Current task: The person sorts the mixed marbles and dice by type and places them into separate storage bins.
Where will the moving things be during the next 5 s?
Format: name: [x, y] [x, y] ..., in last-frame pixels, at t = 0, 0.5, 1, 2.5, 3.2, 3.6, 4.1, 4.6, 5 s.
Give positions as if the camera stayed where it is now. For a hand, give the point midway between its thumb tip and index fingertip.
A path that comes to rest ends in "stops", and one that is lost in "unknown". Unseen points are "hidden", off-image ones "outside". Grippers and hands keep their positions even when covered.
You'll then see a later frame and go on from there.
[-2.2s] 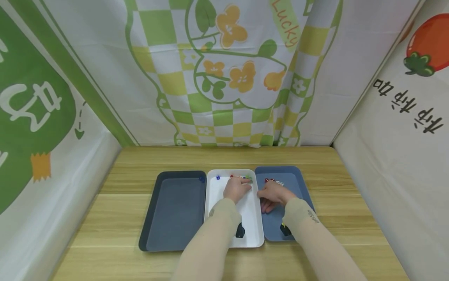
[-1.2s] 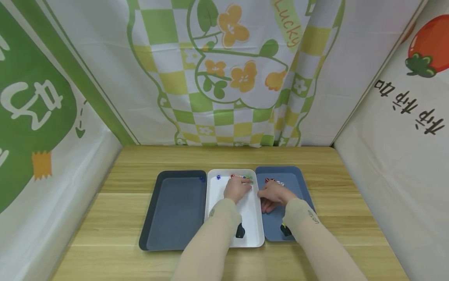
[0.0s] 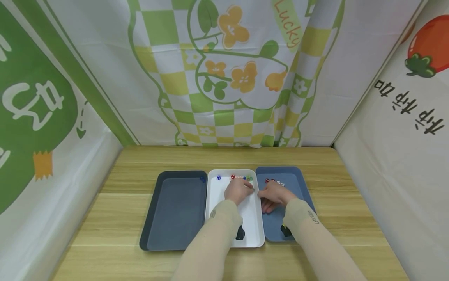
clear glass marble: [253, 187] [253, 188] [250, 187] [214, 169] [199, 175] [195, 178] stops
left hand: [247, 188] [247, 191] [245, 186] [210, 169] [194, 173] [190, 177] stops

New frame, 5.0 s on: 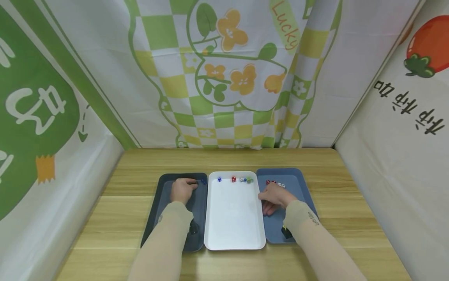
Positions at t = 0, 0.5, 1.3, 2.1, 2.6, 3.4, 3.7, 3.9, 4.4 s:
left hand: [192, 182] [191, 181] [200, 168] [225, 170] [234, 175] [241, 180] [241, 180] [242, 181] [241, 184]

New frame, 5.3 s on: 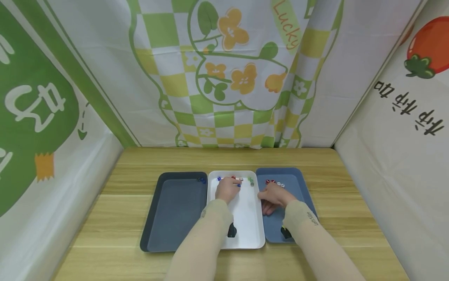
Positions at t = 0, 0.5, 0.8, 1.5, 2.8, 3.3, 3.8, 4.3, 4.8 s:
blue glass marble: [239, 185] [240, 185] [237, 184] [236, 182] [222, 170] [212, 169] [201, 172] [194, 175] [189, 177]
left hand: [234, 184] [234, 186] [233, 184] [231, 181] [218, 169] [208, 169] [197, 170] [191, 173] [185, 175]

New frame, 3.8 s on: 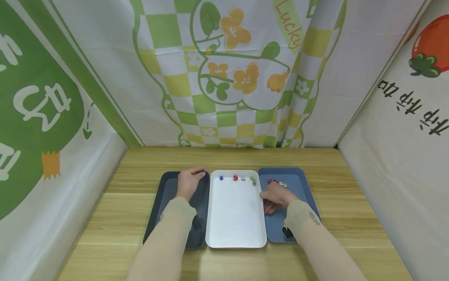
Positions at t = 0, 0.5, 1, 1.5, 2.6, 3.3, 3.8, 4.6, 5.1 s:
blue glass marble: [203, 171] [197, 174] [191, 176] stops
left hand: [200, 169] [193, 173] [187, 175] [186, 175] [185, 178] [185, 179] [184, 175] [204, 166] [217, 169]

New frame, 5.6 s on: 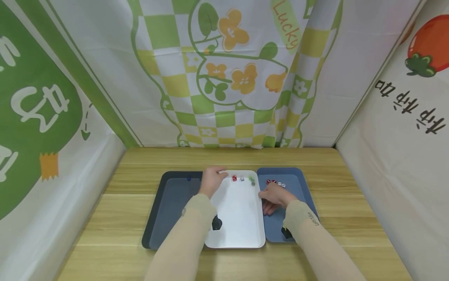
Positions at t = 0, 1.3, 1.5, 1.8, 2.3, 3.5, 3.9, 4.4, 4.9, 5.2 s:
left hand: [222, 170] [240, 181] [241, 182] [242, 183] [244, 183] [245, 186] [245, 187] [247, 191] stops

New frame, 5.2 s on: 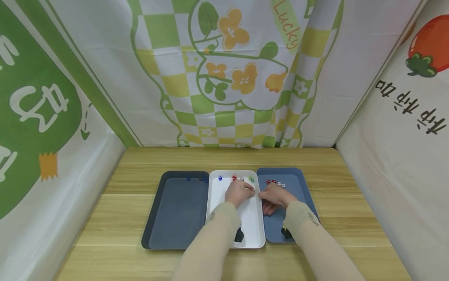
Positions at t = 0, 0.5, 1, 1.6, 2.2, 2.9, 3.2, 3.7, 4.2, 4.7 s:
gray-green glass marble: [254, 190] [250, 182] [238, 170] [211, 167] [188, 173] [183, 177] stops
left hand: [248, 191] [246, 182] [233, 170] [207, 166] [184, 171] [178, 176] [178, 177] stops

